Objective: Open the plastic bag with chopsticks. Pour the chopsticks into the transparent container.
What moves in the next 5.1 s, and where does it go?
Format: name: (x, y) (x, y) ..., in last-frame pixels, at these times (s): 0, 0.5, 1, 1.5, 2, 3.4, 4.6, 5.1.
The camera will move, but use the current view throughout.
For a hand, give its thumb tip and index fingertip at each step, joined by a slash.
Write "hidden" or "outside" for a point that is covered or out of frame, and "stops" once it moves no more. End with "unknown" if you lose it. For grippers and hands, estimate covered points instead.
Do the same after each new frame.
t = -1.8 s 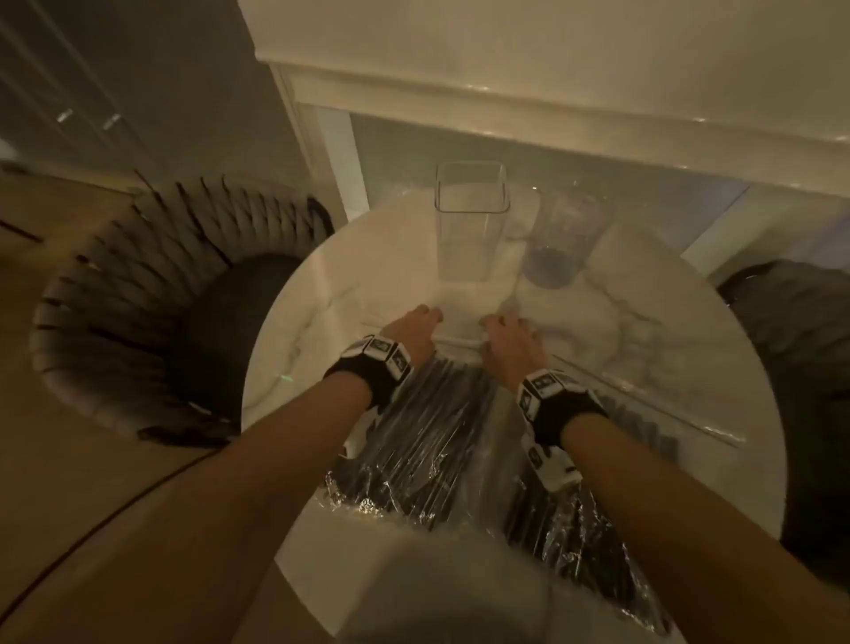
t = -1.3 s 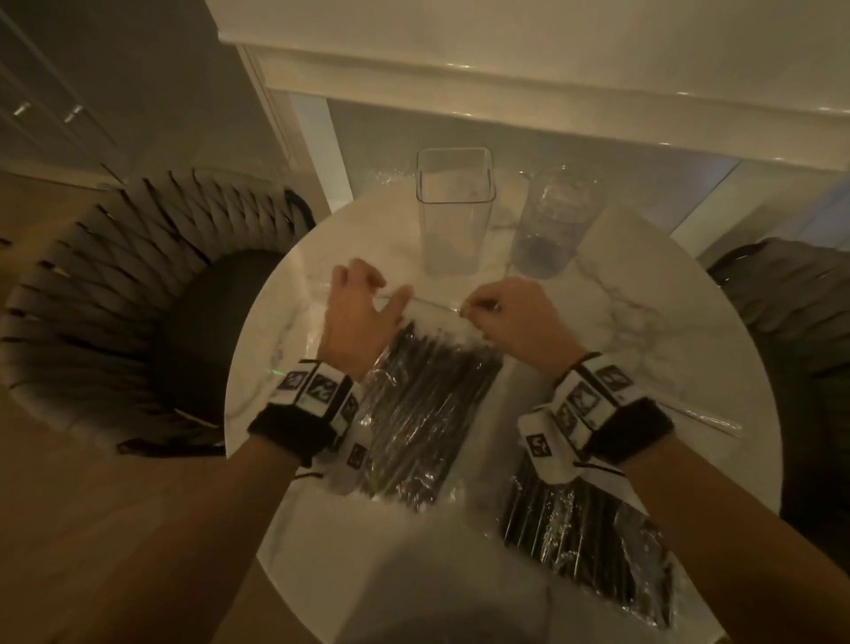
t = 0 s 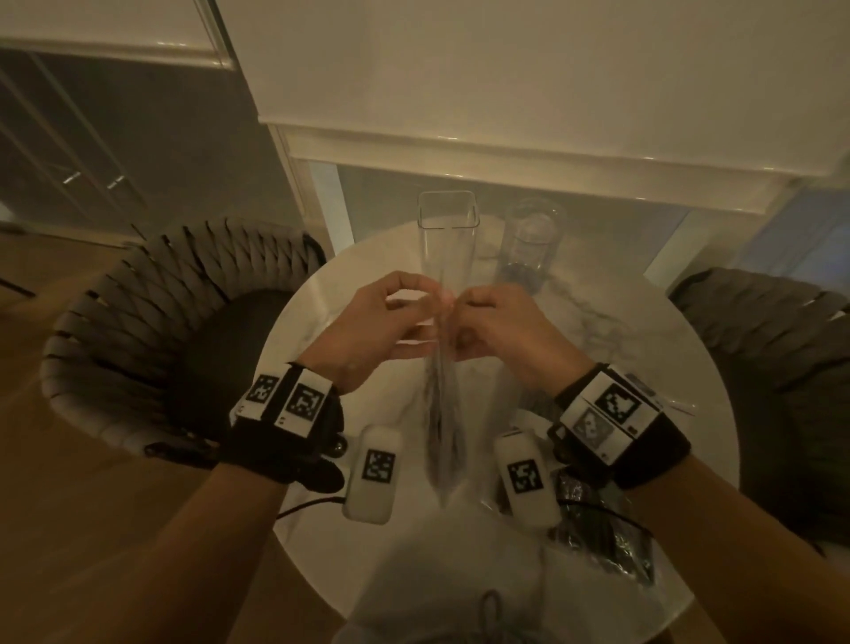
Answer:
clear plastic zip bag: (444, 392) (461, 404) (459, 387) (442, 340) (446, 361) (492, 377) (476, 125) (418, 83)
bunch of thin black wrapped chopsticks: (442, 418) (462, 421) (459, 400) (441, 339) (447, 361) (495, 365) (488, 155) (417, 85)
left hand: (451, 297)/(442, 296) (442, 289)/(437, 286) (425, 280)/(421, 282) (385, 286)/(384, 279) (350, 322)/(393, 276) (458, 350)/(433, 317) (474, 176)/(466, 130) (424, 129)/(428, 112)
right hand: (446, 318)/(438, 324) (450, 314)/(448, 319) (455, 285)/(455, 289) (514, 283)/(511, 271) (543, 318)/(528, 303) (539, 368)/(532, 362) (532, 75)/(482, 118) (454, 152)/(475, 74)

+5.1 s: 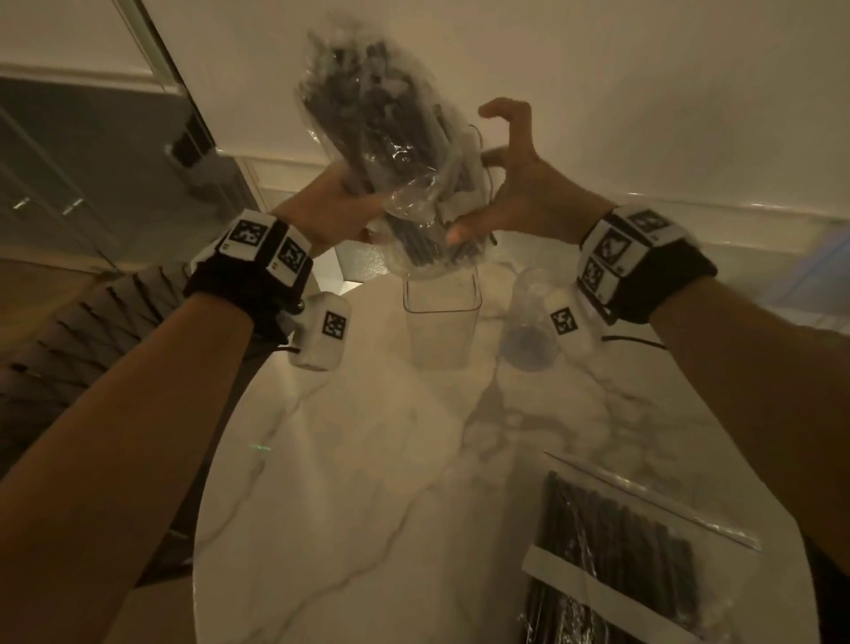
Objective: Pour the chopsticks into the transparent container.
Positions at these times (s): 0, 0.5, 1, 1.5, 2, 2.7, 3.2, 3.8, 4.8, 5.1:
clear plastic zip bag: (396, 149) (517, 141) (564, 159) (588, 175) (605, 181) (618, 181) (617, 179) (608, 179) (607, 192) (627, 181)
bunch of thin black wrapped chopsticks: (396, 149) (517, 145) (558, 174) (569, 205) (564, 242) (555, 283) (550, 294) stops
left hand: (407, 209)/(410, 192) (514, 196)/(503, 154) (580, 222)/(531, 174) (598, 220)/(555, 181) (600, 219)/(570, 176) (585, 214)/(586, 176) (565, 201)/(567, 192) (564, 190)/(570, 182) (566, 215)/(569, 201) (573, 212)/(564, 191)
right hand: (448, 242)/(476, 131) (510, 210)/(523, 162) (554, 217)/(569, 187) (573, 213)/(590, 185) (583, 216)/(595, 200) (601, 225)/(609, 208) (614, 233)/(612, 222) (620, 216)/(612, 201) (610, 238)/(598, 237) (628, 232)/(617, 231)

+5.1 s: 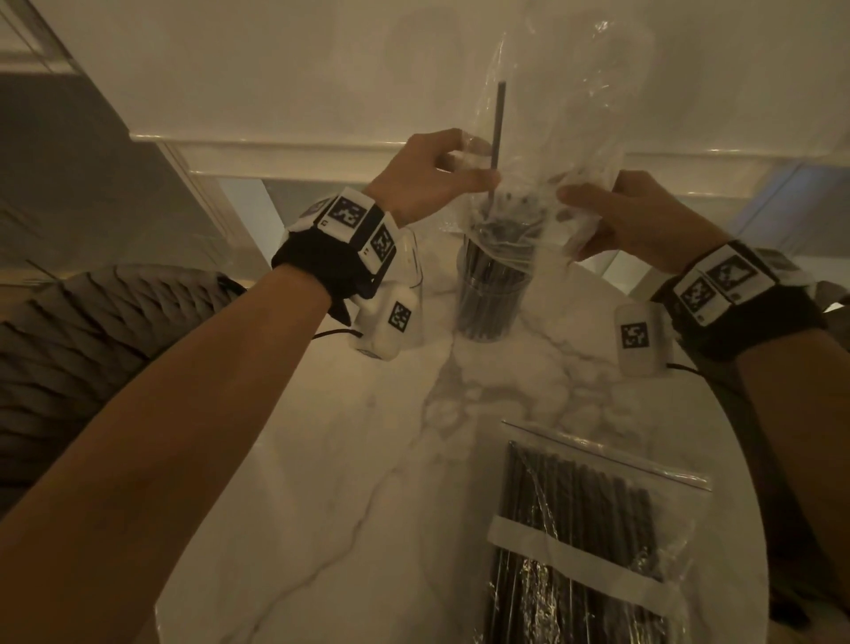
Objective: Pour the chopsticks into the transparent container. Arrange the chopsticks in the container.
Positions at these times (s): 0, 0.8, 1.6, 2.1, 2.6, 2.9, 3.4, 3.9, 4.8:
clear plastic zip bag: (551, 133) (611, 11) (450, 451) (433, 518) stops
left hand: (498, 172)/(490, 150) (503, 21)/(482, 8) (378, 438)/(378, 437) unknown
right hand: (558, 189)/(551, 189) (672, 43)/(637, 69) (540, 422)/(541, 435) unknown

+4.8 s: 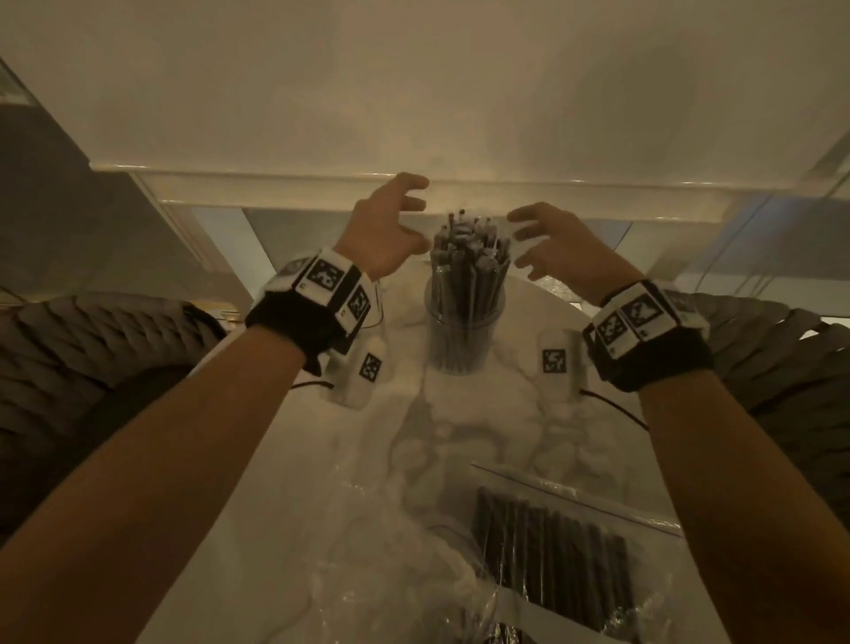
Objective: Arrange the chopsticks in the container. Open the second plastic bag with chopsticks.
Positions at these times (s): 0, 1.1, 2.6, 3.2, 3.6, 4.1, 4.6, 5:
clear zip bag with white stripe: (560, 578) (560, 578) (560, 578) (560, 578) (560, 578) (560, 578) (560, 578) (552, 613)
bunch of thick black wrapped chopsticks: (554, 578) (554, 578) (554, 578) (554, 578) (554, 578) (554, 578) (554, 578) (543, 630)
left hand: (426, 246)/(429, 192) (487, 304)/(463, 237) (452, 285)/(442, 278) (479, 268)/(473, 226) (478, 284)/(474, 251) (466, 283)/(438, 196) (491, 225)/(485, 188) (522, 508)/(529, 467)
right hand: (525, 262)/(509, 221) (461, 286)/(476, 243) (496, 299)/(488, 287) (463, 241)/(473, 228) (464, 251)/(469, 243) (474, 267)/(488, 237) (559, 256)/(562, 243) (531, 501)/(541, 498)

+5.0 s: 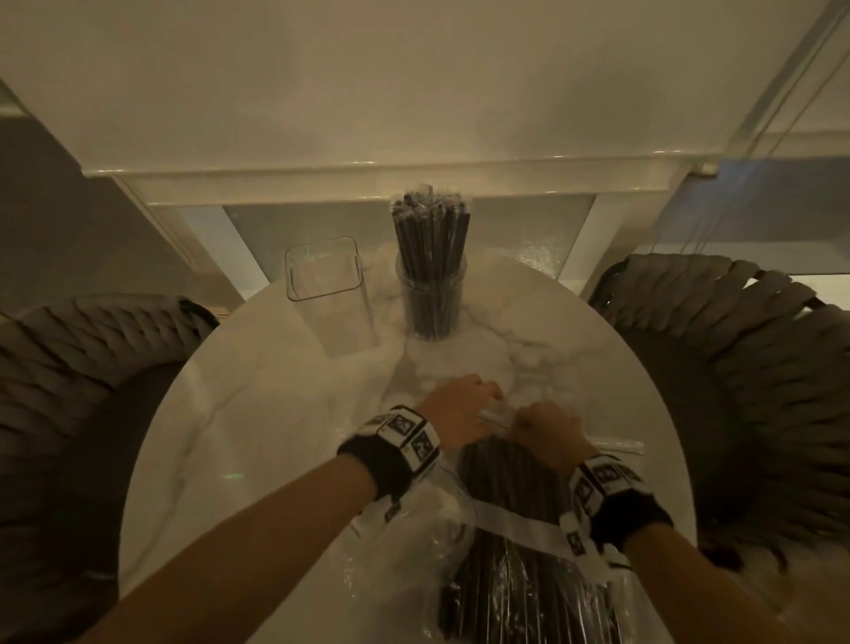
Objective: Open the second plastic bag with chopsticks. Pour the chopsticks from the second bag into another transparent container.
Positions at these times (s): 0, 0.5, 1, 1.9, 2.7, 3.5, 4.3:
clear zip bag with white stripe: (531, 528) (607, 492) (493, 597) (447, 604) (426, 501) (439, 479) (411, 420)
bunch of thick black wrapped chopsticks: (525, 544) (606, 494) (493, 603) (445, 622) (427, 499) (438, 461) (414, 375)
left hand: (493, 429)/(499, 398) (491, 358)/(479, 353) (479, 424)/(482, 447) (411, 422)/(419, 447) (331, 474)/(370, 388) (372, 515)/(378, 401) (374, 396)/(348, 355)
right hand: (505, 431)/(514, 431) (593, 383)/(583, 380) (485, 458)/(455, 433) (454, 432)/(466, 441) (541, 408)/(542, 395) (506, 441)/(495, 435) (463, 426)/(438, 371)

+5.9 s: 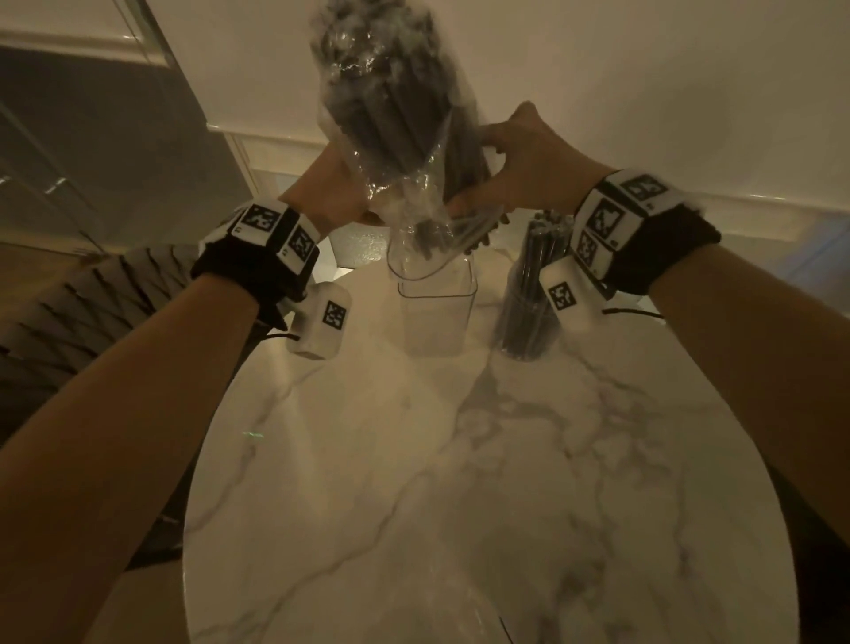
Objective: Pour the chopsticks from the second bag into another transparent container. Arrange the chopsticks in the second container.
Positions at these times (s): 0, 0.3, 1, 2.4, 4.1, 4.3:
clear zip bag with white stripe: (405, 133) (400, 155) (419, 149) (443, 167) (478, 431) (451, 530)
bunch of thick black wrapped chopsticks: (405, 126) (400, 147) (421, 155) (447, 212) (440, 285) (440, 285)
right hand: (447, 205)/(446, 146) (438, 214)/(438, 166) (434, 198)/(445, 179) (452, 211)/(461, 201) (605, 376)/(636, 427) (520, 491)/(551, 535)

